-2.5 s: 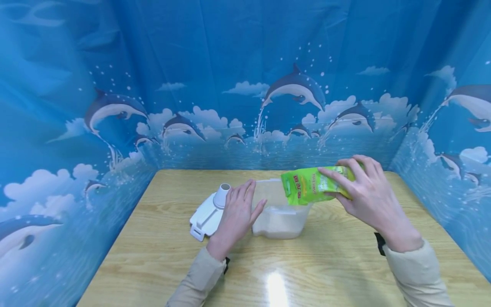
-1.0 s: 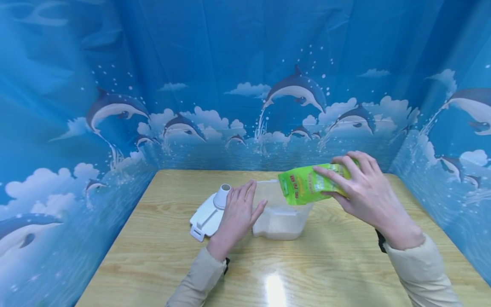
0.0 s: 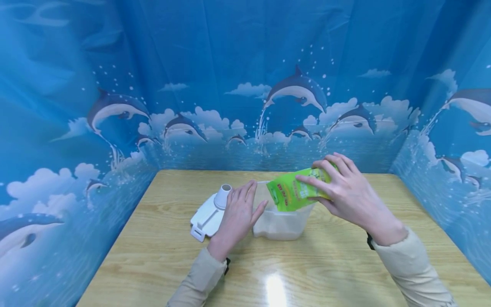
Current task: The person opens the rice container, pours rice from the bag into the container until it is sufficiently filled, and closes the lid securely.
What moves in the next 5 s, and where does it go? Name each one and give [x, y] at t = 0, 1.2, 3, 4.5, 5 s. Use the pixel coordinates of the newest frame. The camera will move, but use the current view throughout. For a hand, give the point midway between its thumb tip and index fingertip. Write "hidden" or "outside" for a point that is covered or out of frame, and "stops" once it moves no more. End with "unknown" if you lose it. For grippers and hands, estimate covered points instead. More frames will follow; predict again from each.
green rice bag: [301, 188] [309, 184] [311, 187] [306, 187] [305, 187]
right hand: [306, 189] [316, 186] [318, 187] [320, 183] [320, 183]

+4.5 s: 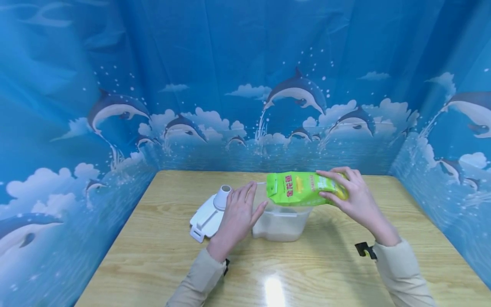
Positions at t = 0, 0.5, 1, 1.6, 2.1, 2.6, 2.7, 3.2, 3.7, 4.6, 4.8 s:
green rice bag: [305, 188] [304, 188] [306, 188] [311, 176] [325, 166] [329, 168] [329, 168] [332, 173] [331, 185] [335, 198] [336, 198]
right hand: [320, 184] [319, 185] [322, 185] [330, 179] [343, 170] [348, 171] [349, 172] [349, 176] [345, 185] [345, 199] [344, 198]

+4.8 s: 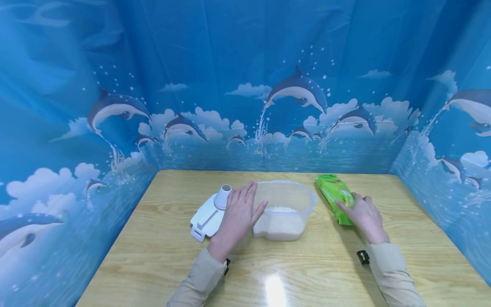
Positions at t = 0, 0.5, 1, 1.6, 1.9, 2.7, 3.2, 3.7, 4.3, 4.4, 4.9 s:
right hand: [345, 198] [344, 195] [333, 195] [306, 190] [302, 193] stops

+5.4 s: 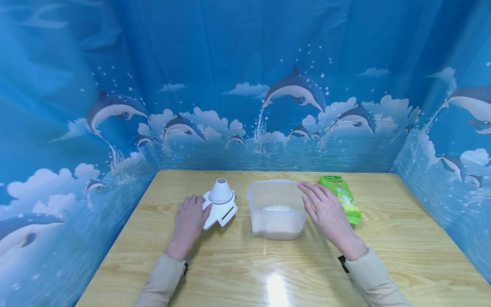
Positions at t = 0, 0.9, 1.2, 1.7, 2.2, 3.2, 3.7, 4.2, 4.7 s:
white container lid with spout: [214, 207] [210, 191] [214, 189] [238, 193] [247, 197] [260, 197] [267, 198] [277, 195] [279, 191]
left hand: [206, 204] [199, 191] [203, 189] [225, 189] [236, 192] [250, 190] [255, 190] [265, 188] [269, 184]

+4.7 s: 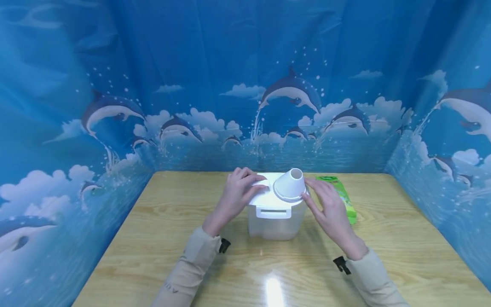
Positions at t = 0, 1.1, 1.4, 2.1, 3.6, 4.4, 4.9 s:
left hand: [265, 185] [273, 188] [272, 189] [272, 188] [272, 188] [251, 189] [250, 199]

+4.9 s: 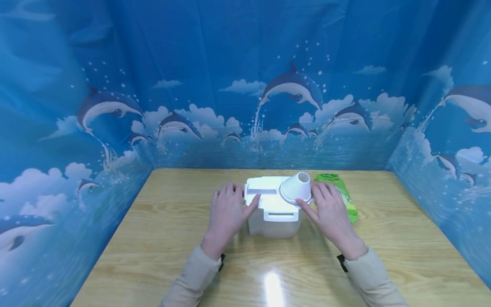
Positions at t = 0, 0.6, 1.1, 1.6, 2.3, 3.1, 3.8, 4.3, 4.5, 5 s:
left hand: [250, 198] [249, 200] [250, 200] [251, 188] [271, 194] [271, 193] [271, 193] [271, 193] [271, 193] [258, 185]

